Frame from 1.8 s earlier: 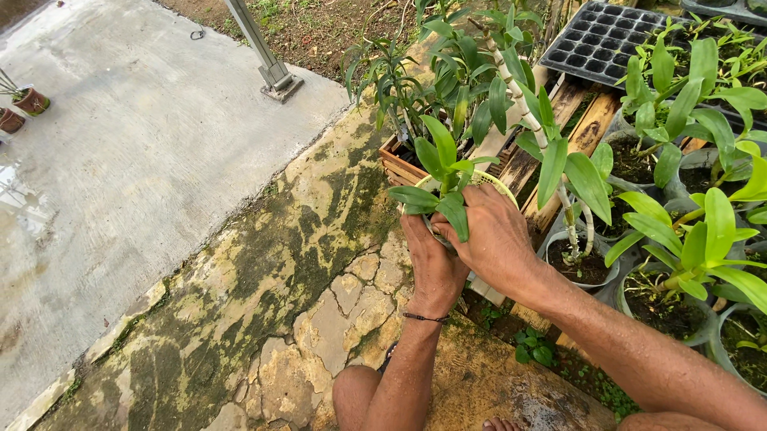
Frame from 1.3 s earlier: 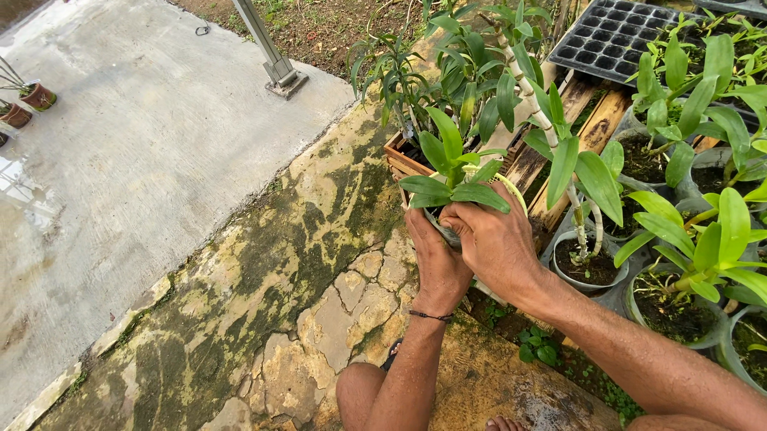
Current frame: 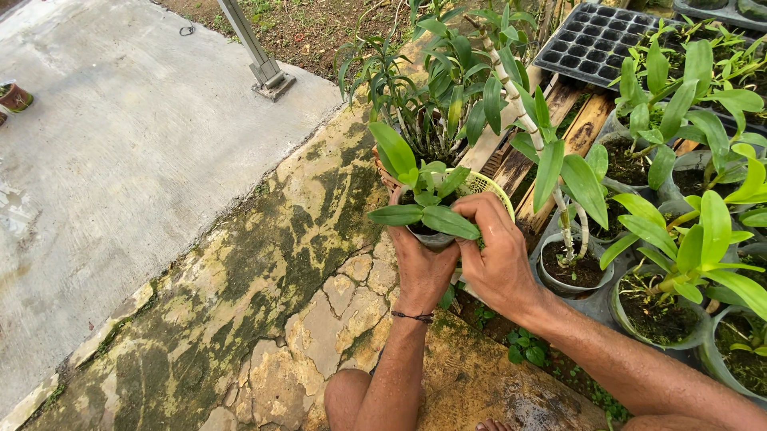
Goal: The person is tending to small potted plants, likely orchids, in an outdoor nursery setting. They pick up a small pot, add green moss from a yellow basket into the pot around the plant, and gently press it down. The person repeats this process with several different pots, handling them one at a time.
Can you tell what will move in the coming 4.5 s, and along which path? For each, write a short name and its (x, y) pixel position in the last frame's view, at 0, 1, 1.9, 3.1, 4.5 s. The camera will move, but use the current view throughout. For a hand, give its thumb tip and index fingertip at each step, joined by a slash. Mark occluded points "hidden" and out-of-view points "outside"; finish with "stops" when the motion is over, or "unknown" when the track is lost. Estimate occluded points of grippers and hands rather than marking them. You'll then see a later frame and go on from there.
left hand: (458, 224)/(392, 186) (460, 226)/(385, 186) (455, 239)/(405, 207) (446, 242)/(435, 201) (450, 244)/(399, 198)
right hand: (455, 221)/(450, 221) (430, 236)/(446, 233) (426, 224)/(430, 221) (461, 191)/(451, 186) (465, 203)/(463, 214)

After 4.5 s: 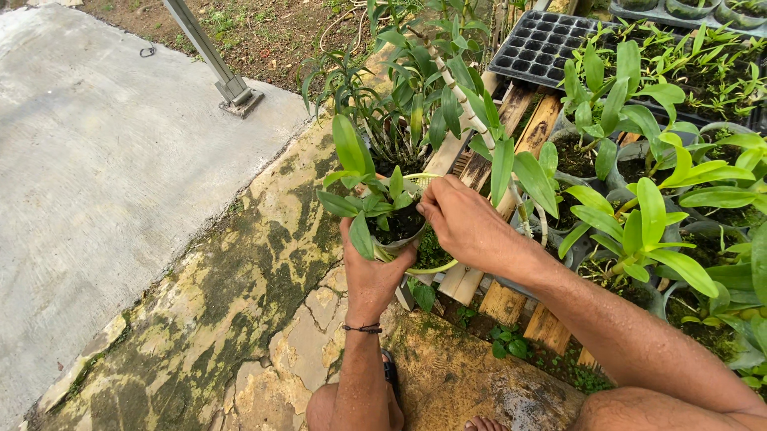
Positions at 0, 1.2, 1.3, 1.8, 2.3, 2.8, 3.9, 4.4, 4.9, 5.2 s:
small plastic pot with broad-leaved orchid: (391, 221) (392, 223) (390, 223) (387, 224) (382, 217) (394, 226) (393, 220) (569, 202) outside (757, 8)
left hand: (418, 245)/(367, 204) (418, 244)/(365, 205) (418, 243)/(366, 207) (422, 241)/(367, 205) (404, 254)/(373, 212) (405, 254)/(368, 201) (429, 259)/(370, 203) (569, 261)/(505, 168) (762, 79)/outside (691, 57)/(700, 14)
right hand: (428, 204)/(428, 215) (416, 222)/(424, 233) (414, 224)/(422, 234) (406, 215)/(403, 210) (434, 200)/(425, 194) (425, 208)/(424, 206) (441, 247)/(412, 213) (598, 252)/(613, 223) (764, 66)/outside (763, 27)/outside

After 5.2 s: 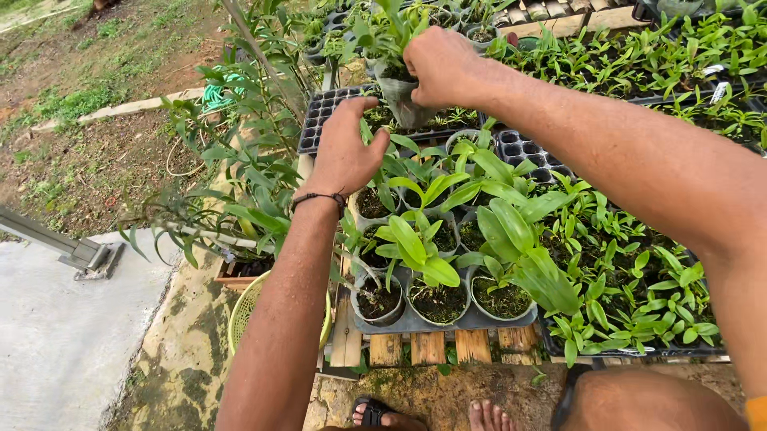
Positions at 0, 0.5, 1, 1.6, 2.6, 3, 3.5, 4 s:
small plastic pot with broad-leaved orchid: (405, 86) (416, 123) (421, 148) (423, 156) hidden hidden hidden hidden
small plastic pot with orchid and mossy weeds: hidden hidden hidden hidden hidden hidden (375, 129) (346, 89)
left hand: (384, 130)/(374, 102) (363, 160)/(390, 144) (359, 161)/(383, 152) (356, 163)/(375, 153) (351, 167)/(370, 155) (346, 168)/(364, 156) (347, 172)/(360, 160) (348, 166)/(350, 145)
right hand: (422, 90)/(426, 82) (428, 135)/(437, 126) (439, 152)/(439, 141) (389, 131)/(383, 136) (391, 144)/(395, 141) (388, 148)/(394, 145) (382, 135)/(382, 130) (356, 81)/(360, 80)

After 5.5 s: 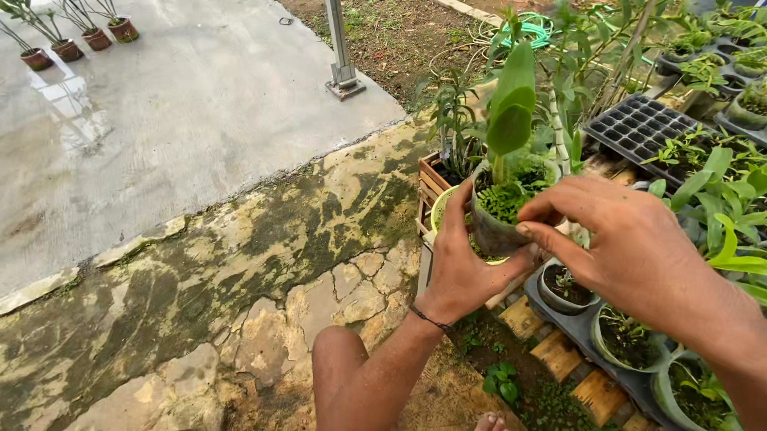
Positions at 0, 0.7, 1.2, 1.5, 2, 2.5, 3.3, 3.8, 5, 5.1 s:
small plastic pot with orchid and mossy weeds: (506, 206) (460, 234) (456, 234) (458, 234) (458, 234) (457, 222) (454, 218) (464, 225) stops
left hand: (529, 247)/(473, 178) (470, 270)/(447, 218) (450, 275)/(449, 220) (472, 273)/(434, 201) (477, 271)/(449, 220) (478, 261)/(451, 210) (468, 249)/(442, 201) (481, 255)/(461, 204) (476, 250)/(453, 198) (477, 250)/(453, 194)
right hand: (528, 237)/(529, 219) (503, 223)/(499, 216) (494, 210)/(487, 201) (488, 210)/(489, 212) (497, 195)/(497, 201) (500, 211)/(503, 213) (507, 203)/(491, 185) (480, 210)/(478, 210) (483, 213)/(489, 209) (487, 213)/(490, 210)

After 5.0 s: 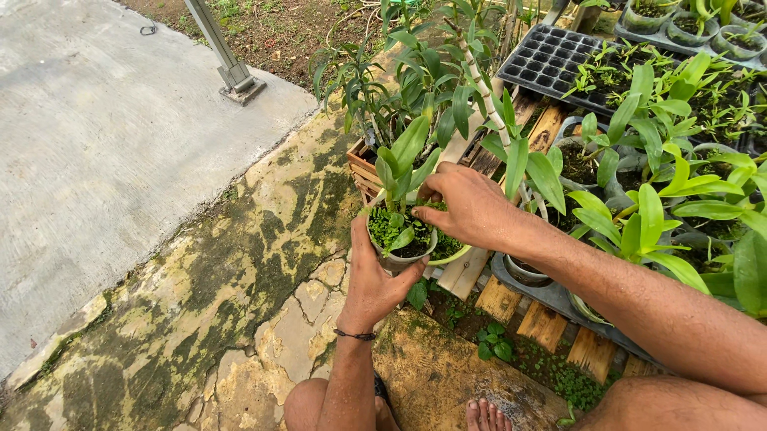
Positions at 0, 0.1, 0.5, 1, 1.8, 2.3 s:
right hand: (419, 210)/(425, 201) (424, 208)/(426, 202) (426, 200)/(425, 203) (421, 188)/(424, 187) (427, 214)/(426, 204) (425, 196)/(425, 197)

